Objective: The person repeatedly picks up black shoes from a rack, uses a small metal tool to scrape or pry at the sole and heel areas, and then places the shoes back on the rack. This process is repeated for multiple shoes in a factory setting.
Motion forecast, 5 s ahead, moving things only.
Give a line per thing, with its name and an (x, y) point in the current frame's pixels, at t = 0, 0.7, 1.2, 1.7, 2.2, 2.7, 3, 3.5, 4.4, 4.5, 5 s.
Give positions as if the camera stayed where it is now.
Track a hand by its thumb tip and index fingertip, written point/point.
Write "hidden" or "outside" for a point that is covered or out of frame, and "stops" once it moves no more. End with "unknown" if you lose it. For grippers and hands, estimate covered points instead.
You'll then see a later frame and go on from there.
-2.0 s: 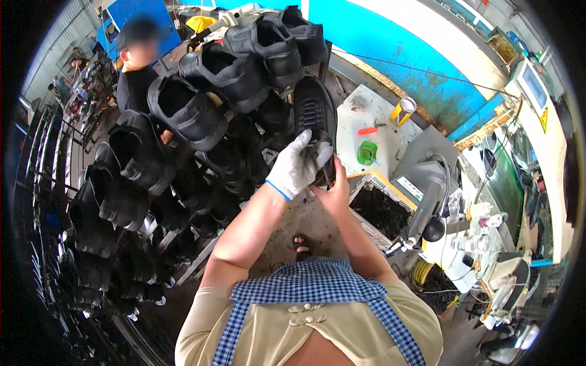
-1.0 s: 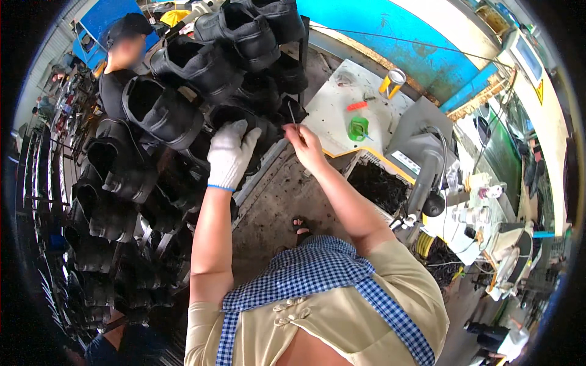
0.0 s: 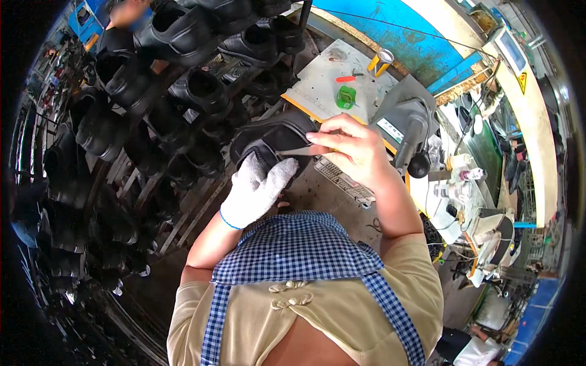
small metal scraping knife: (300, 151) (326, 161) (312, 153) (295, 144) (275, 134) (260, 147) (264, 146) (303, 148) (280, 101) (278, 97) (268, 78)
black leather shoe: (273, 146) (279, 146) (282, 138) (268, 150) (245, 177) (239, 183) (240, 180) (238, 140) (282, 114) (282, 107) (242, 72)
left hand: (291, 161)/(293, 143) (278, 154)/(286, 140) (318, 201)/(312, 191) (241, 132)/(216, 109) (263, 167)/(243, 128) (259, 173)/(245, 137) (260, 173)/(247, 135) (184, 108)/(202, 96) (212, 91)/(218, 89) (221, 99)/(214, 90) (232, 100)/(217, 97)
right hand: (317, 153)/(312, 139) (327, 162)/(327, 164) (338, 168)/(319, 167) (317, 167)/(300, 168) (296, 150)/(282, 131) (296, 155)/(270, 148) (301, 154)/(273, 144) (307, 193)/(312, 147) (343, 143)/(331, 134) (341, 140)/(334, 127) (246, 88)/(260, 68)

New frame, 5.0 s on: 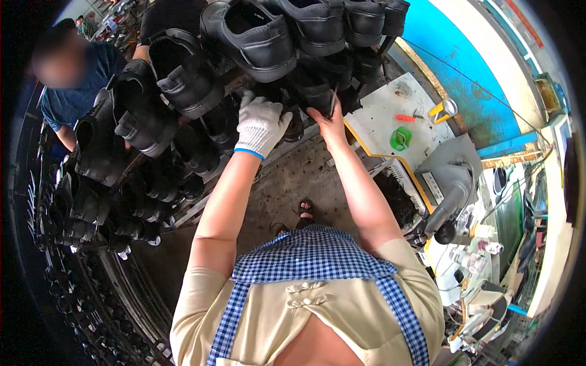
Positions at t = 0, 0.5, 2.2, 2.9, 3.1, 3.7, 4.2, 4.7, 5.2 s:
small metal scraping knife: (333, 102) (364, 153) hidden hidden hidden (319, 202) (308, 234) hidden hidden
black leather shoe: (309, 89) (297, 90) stops
black leather shoe: (263, 99) (313, 144) (314, 173) (326, 162) (327, 168) (277, 233) (262, 251) (282, 239) (274, 181)
left hand: (292, 117)/(277, 108) (303, 143)/(314, 134) (302, 171)/(310, 154) (337, 236)/(338, 214) (301, 185)/(271, 142) (308, 213)/(305, 165) (311, 234)/(317, 196) (311, 234)/(311, 190) (264, 154)/(251, 127)
right hand: (309, 106)/(327, 88) (328, 166)/(343, 129) (340, 213)/(342, 208) (364, 207)/(348, 188) (376, 210)/(346, 190) (330, 199)/(320, 189) (332, 220)/(332, 216) (336, 203)/(343, 200) (333, 212)/(335, 194)

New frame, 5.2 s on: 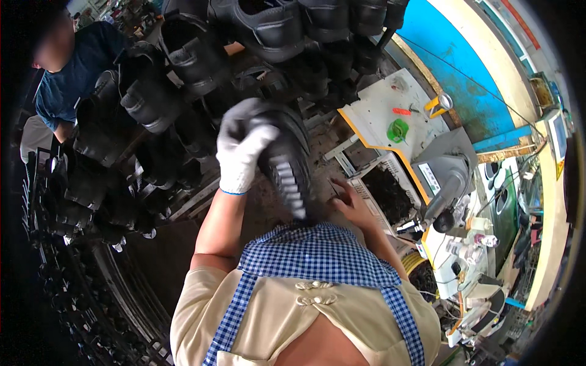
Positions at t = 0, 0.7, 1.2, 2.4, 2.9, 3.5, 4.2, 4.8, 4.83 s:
small metal scraping knife: hidden hidden (311, 115) (318, 195) (317, 223) hidden hidden (302, 218) (301, 219)
black leather shoe: (282, 160) (269, 123) (276, 96) (264, 97) stops
black leather shoe: (224, 114) (224, 114) (220, 115) (289, 166) (300, 176) (301, 167) (322, 191) (273, 222) (273, 223)
left hand: (271, 134)/(257, 109) (284, 173)/(274, 159) (239, 122)/(226, 117) (317, 192)/(303, 195) (305, 185)/(308, 181) (335, 241)/(335, 228) (288, 182)/(269, 143) (303, 214)/(300, 170) (304, 215)/(301, 172)
right hand: (334, 200)/(336, 182) (286, 138)/(291, 117) (295, 121)/(296, 122) (340, 186)/(342, 181) (335, 207)/(341, 204) (353, 191)/(336, 187) (372, 197)/(341, 192) (323, 197)/(318, 193) (324, 198)/(321, 194)

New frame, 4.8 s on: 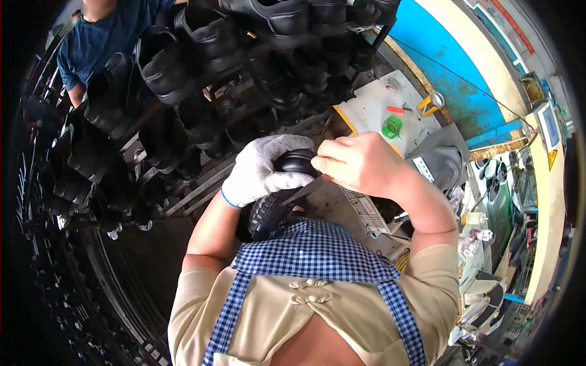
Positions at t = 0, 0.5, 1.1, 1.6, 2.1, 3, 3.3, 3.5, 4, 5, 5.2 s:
small metal scraping knife: (307, 188) (352, 161) (384, 141) (313, 82) (294, 99) (263, 129) (274, 160) hidden hidden (237, 188) (234, 192)
black leather shoe: (279, 192) (286, 189) (306, 140) (266, 134) (242, 132) (233, 100) stops
black leather shoe: (200, 121) (200, 121) (200, 121) (200, 121) (200, 121) (211, 129) (222, 149) (224, 138) (234, 176) (225, 199) (226, 198)
left hand: (310, 184)/(306, 146) (312, 186)/(310, 153) (241, 123)/(238, 112) (225, 173)/(240, 169) (247, 165)/(241, 151) (222, 126)/(210, 133) (223, 154)/(220, 155) (263, 177)/(251, 168) (227, 194)/(240, 179) (225, 199)/(235, 193) (227, 202)/(235, 192)
right hand: (328, 168)/(326, 163) (335, 164)/(338, 159) (354, 169)/(359, 144) (298, 98)/(299, 97) (259, 156)/(261, 138) (251, 154)/(252, 138) (264, 140)/(251, 154) (272, 152)/(261, 160) (260, 175)/(264, 147) (243, 180)/(235, 176) (242, 182)/(235, 175)

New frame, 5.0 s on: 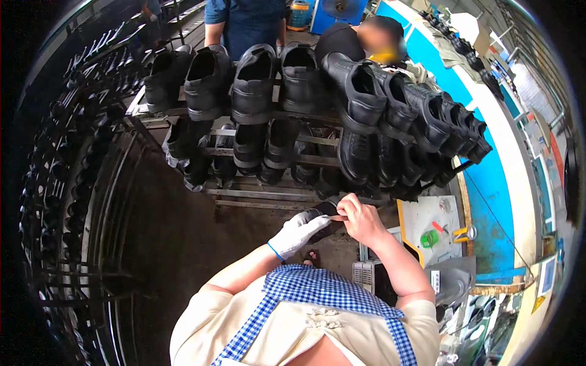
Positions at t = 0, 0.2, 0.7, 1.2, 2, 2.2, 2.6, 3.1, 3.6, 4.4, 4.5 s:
small metal scraping knife: (334, 218) (331, 219) (352, 216) (384, 216) (392, 210) (391, 208) (391, 209) (399, 193) (401, 227) hidden hidden
black leather shoe: (322, 220) (324, 220) (344, 209) (375, 212) (360, 197) (360, 195) (358, 194) (363, 201) (386, 222) (365, 214) (368, 219)
left hand: (325, 220)/(327, 220) (325, 223)/(328, 219) (345, 220)/(344, 216) (364, 203)/(374, 205) (360, 226)/(365, 201) (369, 207)/(365, 203) (364, 212)/(363, 203) (372, 221)/(370, 209) (385, 224)/(388, 221) (378, 274)/(381, 263) (375, 284)/(376, 267)
right hand: (341, 215)/(342, 209) (342, 216)/(342, 208) (357, 213)/(364, 209) (380, 212)/(393, 208) (393, 236)/(396, 217) (390, 235)/(395, 216) (389, 237)/(395, 216) (395, 218)/(403, 202) (403, 230)/(410, 221) (385, 252)/(378, 239) (385, 253)/(372, 242)

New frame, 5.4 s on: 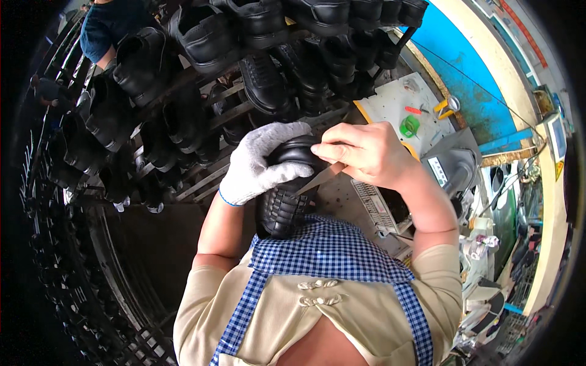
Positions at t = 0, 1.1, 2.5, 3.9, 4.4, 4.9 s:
small metal scraping knife: (320, 178) hidden (258, 126) hidden hidden hidden
black leather shoe: (288, 186) (295, 146) (230, 108) (214, 106) stops
black leather shoe: (186, 122) (186, 122) (177, 126) (277, 177) (253, 176) (198, 136)
left hand: (309, 176)/(303, 131) (240, 107)/(235, 98) (199, 143)/(192, 138) (227, 187)/(198, 160) (223, 173)/(199, 151) (178, 176)/(156, 169)
right hand: (334, 160)/(321, 151) (337, 204)/(350, 155) (243, 150)/(254, 121) (321, 189)/(302, 190) (306, 184)/(289, 185) (235, 140)/(221, 157)

